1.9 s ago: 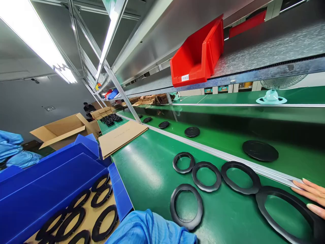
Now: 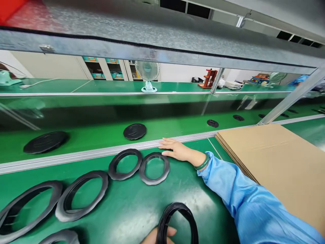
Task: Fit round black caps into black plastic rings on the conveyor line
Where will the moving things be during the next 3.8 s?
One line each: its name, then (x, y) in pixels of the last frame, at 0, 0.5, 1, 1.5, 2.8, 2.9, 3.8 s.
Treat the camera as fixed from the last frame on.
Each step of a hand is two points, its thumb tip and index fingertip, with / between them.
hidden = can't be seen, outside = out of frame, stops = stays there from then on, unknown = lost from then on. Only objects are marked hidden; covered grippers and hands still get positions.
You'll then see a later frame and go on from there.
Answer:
black plastic ring: hidden hidden (162, 209) (150, 204) (146, 203) (147, 203) (149, 204)
round black cap: (213, 123) (213, 123) (196, 123) (162, 154) (146, 201) (146, 201) (147, 204)
right hand: (161, 154)/(158, 148) (197, 120)/(200, 116) (198, 123)/(200, 122) (166, 148)/(170, 148) (155, 202)/(150, 204) (153, 201)/(153, 206) (153, 209)/(144, 195)

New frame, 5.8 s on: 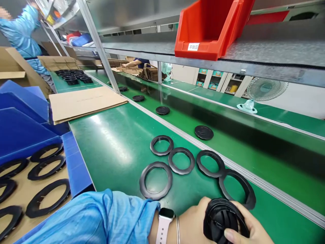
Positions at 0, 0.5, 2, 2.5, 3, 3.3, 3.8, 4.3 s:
black plastic ring: (225, 222) (225, 222) (225, 222) (225, 222) (225, 221) (224, 222) (223, 224) (262, 172)
round black cap: (224, 224) (223, 224) (224, 224) (224, 224) (224, 224) (223, 224) (223, 226) (262, 174)
right hand: (226, 227)/(219, 203) (226, 226)/(219, 202) (223, 227)/(219, 204) (223, 225)/(218, 203) (225, 227)/(219, 204) (225, 226)/(219, 203) (233, 223)/(221, 204) (284, 185)/(274, 175)

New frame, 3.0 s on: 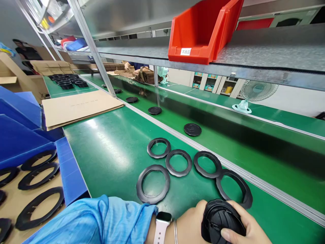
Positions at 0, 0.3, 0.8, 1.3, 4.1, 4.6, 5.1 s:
black plastic ring: (223, 222) (223, 223) (225, 225) (268, 174) (293, 169) stops
round black cap: (222, 225) (222, 225) (224, 227) (266, 175) (292, 168) stops
black plastic ring: (234, 188) (234, 188) (234, 188) (234, 188) (217, 211) (212, 202) (212, 201)
round black cap: hidden hidden outside outside (313, 183) (222, 203) (224, 204)
left hand: outside/(215, 214) outside/(215, 215) outside/(214, 212) (228, 232)/(213, 210) (225, 235)/(210, 214) (221, 227)/(207, 198) (221, 230)/(207, 200)
right hand: (223, 228)/(217, 205) (223, 227)/(217, 205) (230, 223)/(219, 205) (279, 182)/(269, 173) (298, 177)/(295, 174) (219, 209)/(221, 206) (227, 209)/(223, 212)

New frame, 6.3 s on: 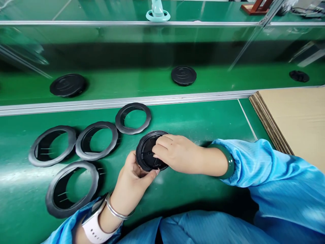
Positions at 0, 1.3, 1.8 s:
black plastic ring: (154, 152) (154, 154) (206, 72)
round black cap: (153, 152) (153, 155) (206, 71)
right hand: (156, 153)/(156, 152) (151, 165)/(152, 141) (199, 86)/(202, 73)

